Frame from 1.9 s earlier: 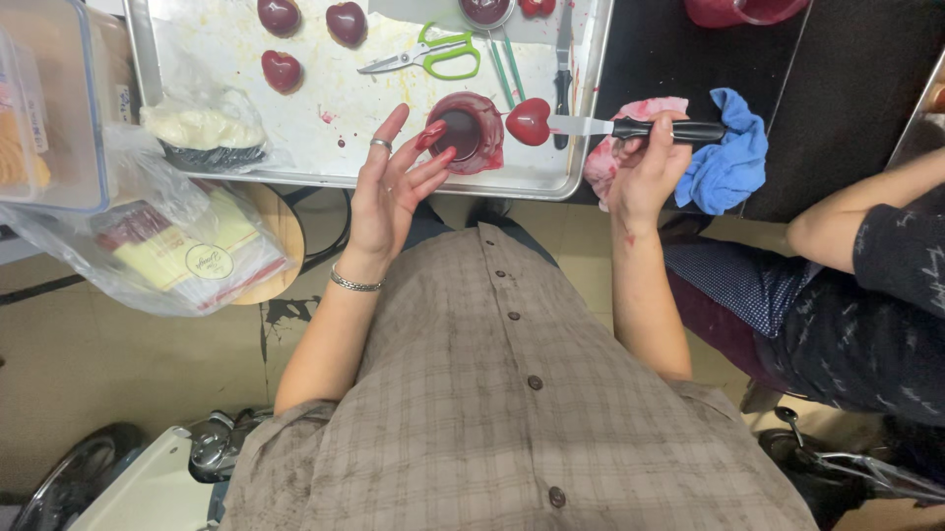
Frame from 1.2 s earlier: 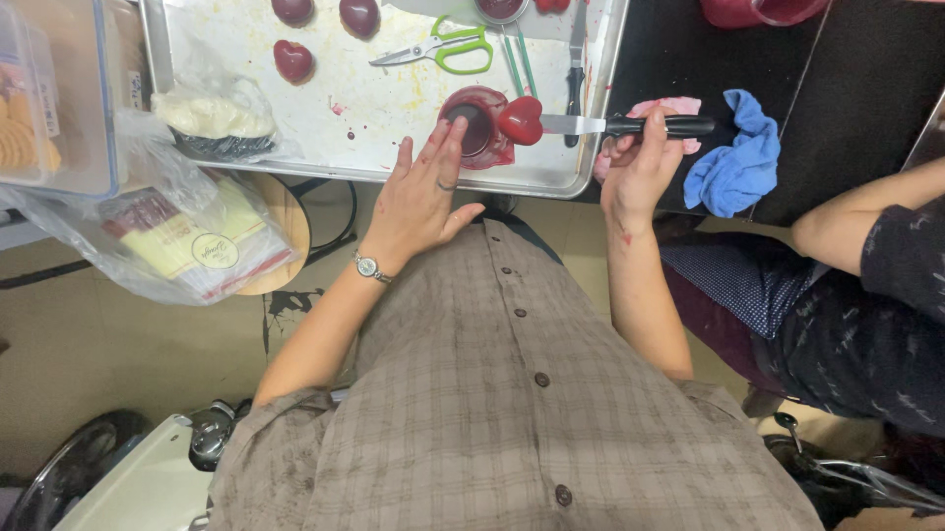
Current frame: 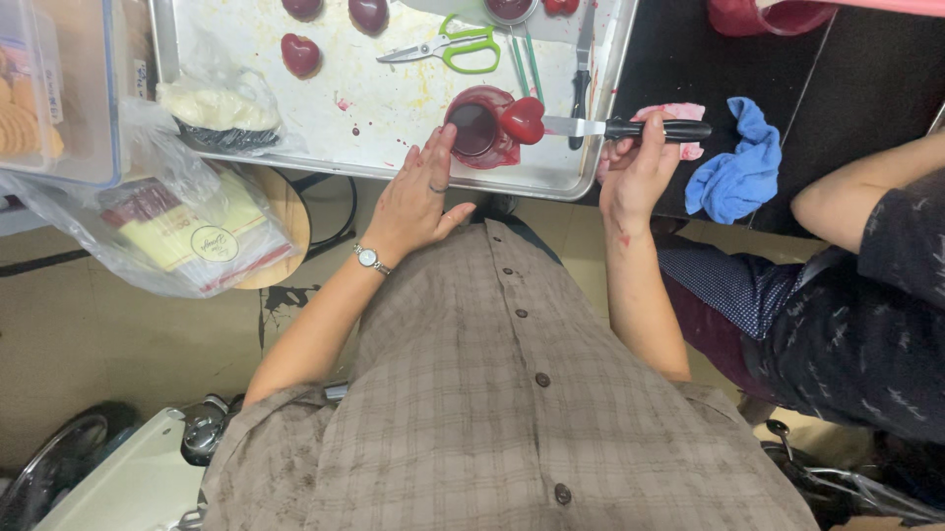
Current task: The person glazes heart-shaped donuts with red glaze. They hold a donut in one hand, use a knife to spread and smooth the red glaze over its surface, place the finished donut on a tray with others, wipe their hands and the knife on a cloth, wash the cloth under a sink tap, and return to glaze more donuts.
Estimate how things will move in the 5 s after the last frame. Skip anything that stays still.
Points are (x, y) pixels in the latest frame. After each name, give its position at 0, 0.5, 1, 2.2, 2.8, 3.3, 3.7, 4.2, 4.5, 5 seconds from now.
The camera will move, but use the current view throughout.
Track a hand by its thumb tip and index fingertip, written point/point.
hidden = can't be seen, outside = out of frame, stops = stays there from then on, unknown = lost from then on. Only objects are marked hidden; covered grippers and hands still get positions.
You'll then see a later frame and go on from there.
black-handled offset spatula: (622, 130) (639, 113) (655, 82) (718, 131) (690, 140) (688, 158) (664, 165) (674, 204) (685, 212) (639, 212)
red glazed heart-shaped donut: (524, 119) (539, 104) (550, 72) (601, 113) (574, 118) (579, 127) (530, 145) (549, 190) (566, 195) (509, 203)
left hand: (475, 213)/(448, 137) (449, 172)/(408, 88) (453, 131)/(416, 53) (466, 194)/(410, 123) (446, 197)/(378, 125) (422, 227)/(345, 158) (403, 233)/(320, 165) (393, 263)/(312, 197) (389, 276)/(307, 216) (380, 277)/(303, 222)
right hand: (659, 117)/(642, 124) (682, 97)/(665, 102) (699, 68)/(680, 76) (767, 124)/(749, 127) (738, 136)/(721, 136) (740, 147)/(716, 157) (715, 160)/(701, 159) (725, 204)/(713, 203) (740, 208)/(721, 212) (688, 202)/(675, 201)

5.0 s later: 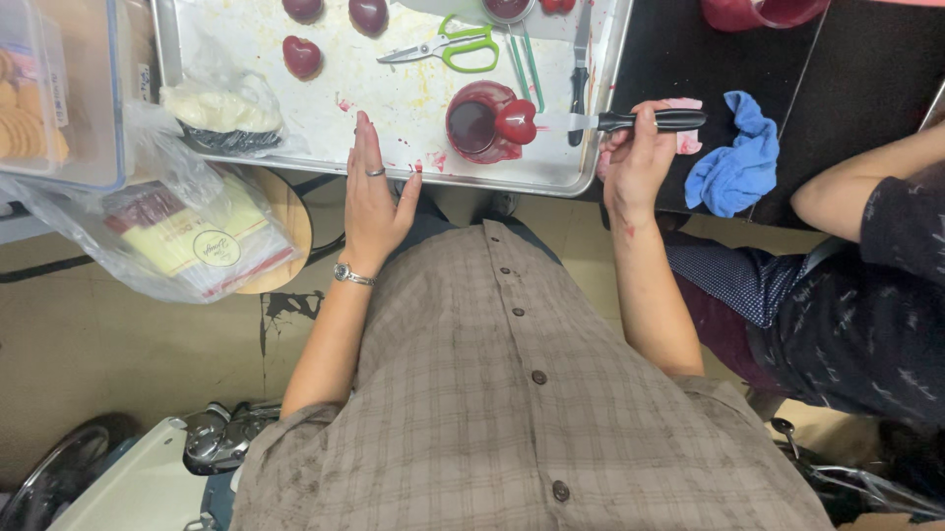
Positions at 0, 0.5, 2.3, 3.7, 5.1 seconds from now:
black-handled offset spatula: (614, 121) (629, 148) (548, 121) (547, 158) (572, 131)
red glazed heart-shaped donut: (515, 121) (535, 137) (410, 99) (432, 128) (456, 107)
left hand: (418, 176)/(365, 123) (407, 194)/(357, 147) outside unknown
right hand: (649, 108)/(641, 111) (668, 139)/(659, 142) (612, 111)/(587, 121) (600, 154)/(579, 159) (630, 128)/(607, 133)

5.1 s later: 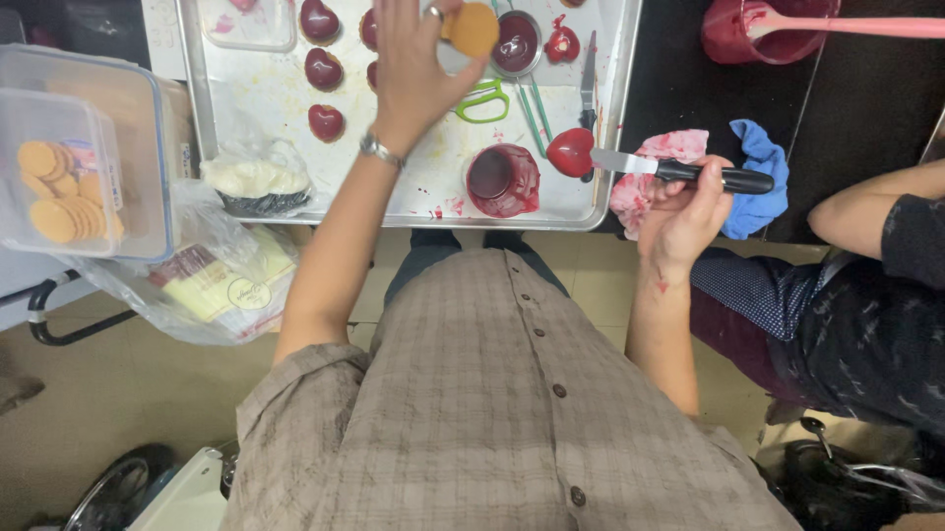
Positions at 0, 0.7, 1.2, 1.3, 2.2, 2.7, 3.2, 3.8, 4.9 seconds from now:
black-handled offset spatula: (670, 170) (672, 142) (684, 101) (686, 92) (692, 85) (684, 83) (676, 89) (682, 82) (688, 93)
red glazed heart-shaped donut: (571, 152) (507, 163) (474, 141) (468, 137) (466, 142) (458, 146) (450, 153) (456, 151) (445, 166)
round golden biscuit: (472, 30) (469, 160) (446, 138) (441, 134) (453, 131) (445, 137) (438, 143) hidden (432, 150)
left hand: (494, 69)/(465, 15) (479, 193)/(461, 140) (469, 179)/(442, 112) (468, 178)/(441, 109) (475, 179)/(452, 112) (465, 186)/(445, 115) (455, 193)/(433, 123) unknown
right hand: (721, 167)/(701, 171) (748, 117)/(726, 128) (761, 56)/(747, 74) (763, 45)/(755, 64) (761, 30)/(763, 46) (756, 27)/(755, 44) (748, 32)/(748, 49) (756, 29)/(755, 46) (762, 44)/(763, 50)

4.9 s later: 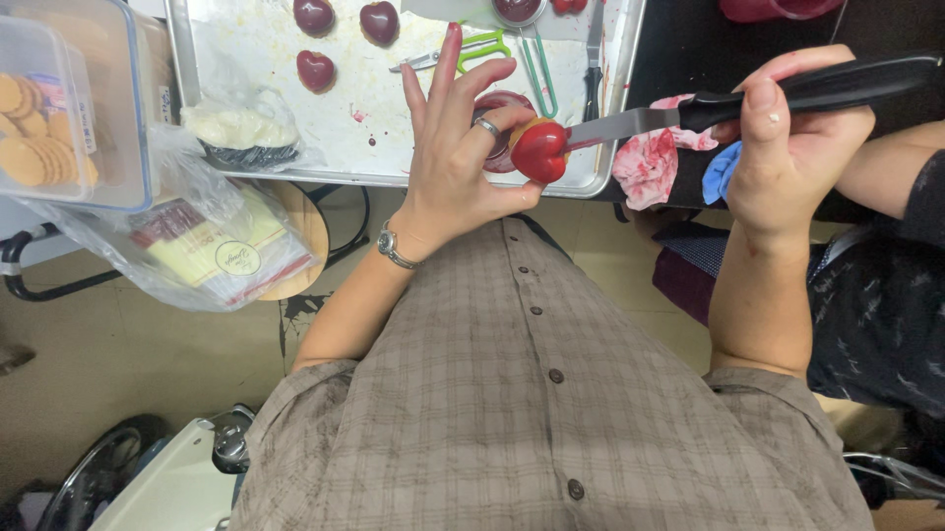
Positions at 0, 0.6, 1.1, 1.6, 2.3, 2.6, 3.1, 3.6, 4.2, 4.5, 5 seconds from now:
black-handled offset spatula: (713, 109) (721, 113) (723, 112) (719, 117) (722, 119) (718, 121) (718, 123) (723, 123) (730, 127) (736, 133) (756, 145)
red glazed heart-shaped donut: (539, 152) (542, 156) (543, 157) (537, 165) (535, 169) (529, 173) (528, 177) (529, 179) (530, 183) (535, 185) (543, 192)
round golden biscuit: (529, 140) (531, 142) (533, 142) (528, 148) (528, 153) (522, 156) (522, 159) (523, 163) (526, 168) (530, 170) (540, 177)
left hand: (534, 177)/(527, 126) (535, 184)/(531, 129) (538, 185)/(533, 130) (530, 194)/(528, 135) (534, 204)/(524, 138) (525, 205)/(519, 143) (523, 209)/(518, 146) (526, 206)/(519, 152) (528, 212)/(522, 157) (533, 214)/(527, 160) (538, 220)/(536, 166)
right hand: (763, 84)/(762, 84) (772, 87)/(768, 87) (774, 85)/(771, 89) (769, 90)/(772, 91) (774, 89)/(772, 93) (772, 97)/(768, 97) (774, 97)/(769, 97) (779, 95)/(774, 97) (790, 95)/(783, 99) (796, 103)/(788, 109) (826, 119)/(825, 116)

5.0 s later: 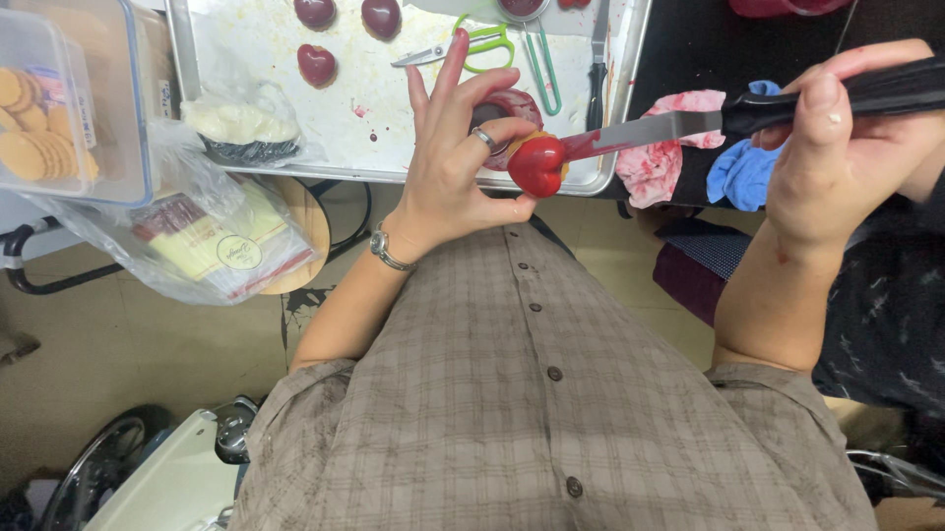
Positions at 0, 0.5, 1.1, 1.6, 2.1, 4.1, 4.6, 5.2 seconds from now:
black-handled offset spatula: (754, 114) (784, 138) (790, 170) (786, 155) (827, 152) (840, 169) (822, 179) (668, 133)
red glazed heart-shaped donut: (537, 165) (541, 174) (528, 151) (403, 75) (403, 78) hidden (299, 77) (299, 77)
round golden biscuit: (534, 150) (539, 158) (529, 137) (418, 71) (414, 67) hidden hidden (294, 86)
left hand: (533, 196)/(530, 137) (536, 207)/(535, 150) (526, 180)/(522, 129) (440, 98)/(400, 65) (433, 106)/(397, 75) unknown
right hand: (827, 81)/(826, 82) (860, 104)/(852, 103) (846, 144)/(850, 139) (832, 133)/(837, 134) (874, 133)/(876, 136) (892, 156)/(889, 156) (877, 161)/(869, 162) (692, 150)/(679, 142)

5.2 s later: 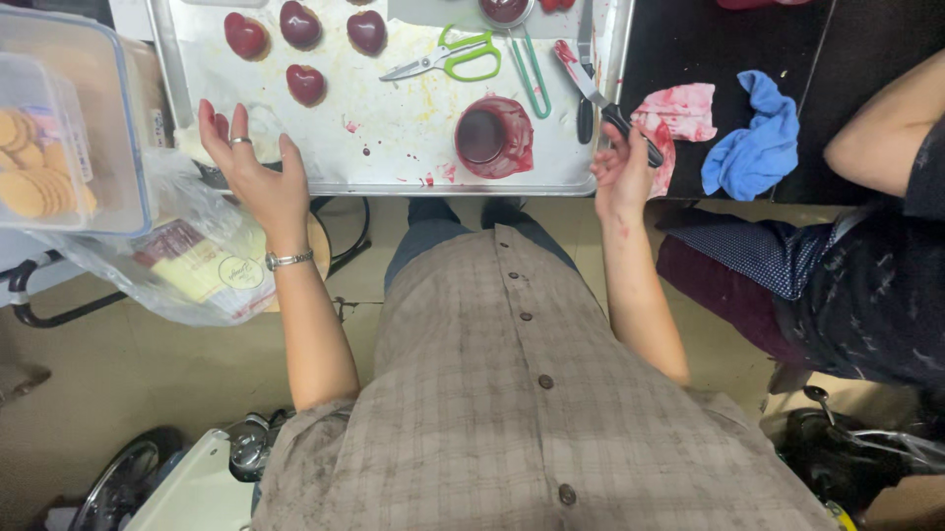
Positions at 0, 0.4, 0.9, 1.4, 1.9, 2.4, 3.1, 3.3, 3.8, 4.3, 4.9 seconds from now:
black-handled offset spatula: (607, 109) (544, 154) (544, 154) (544, 154) (544, 154) (544, 154) hidden hidden hidden hidden hidden
red-stained white cloth: (669, 125) (669, 125) (606, 182) (664, 298) (570, 405) (639, 530) outside outside outside outside outside
left hand: (281, 139)/(241, 106) (362, 182)/(334, 147) (526, 262)/(538, 224) (625, 279)/(658, 265) (542, 369)/(563, 374) (605, 504)/(639, 511) (866, 527)/(886, 516) outside outside outside outside
right hand: (638, 126)/(627, 118) (573, 196)/(560, 194) (614, 180)/(620, 178) (691, 297)/(693, 284) (583, 407)/(590, 404) (624, 499)/(635, 490) outside outside outside outside outside

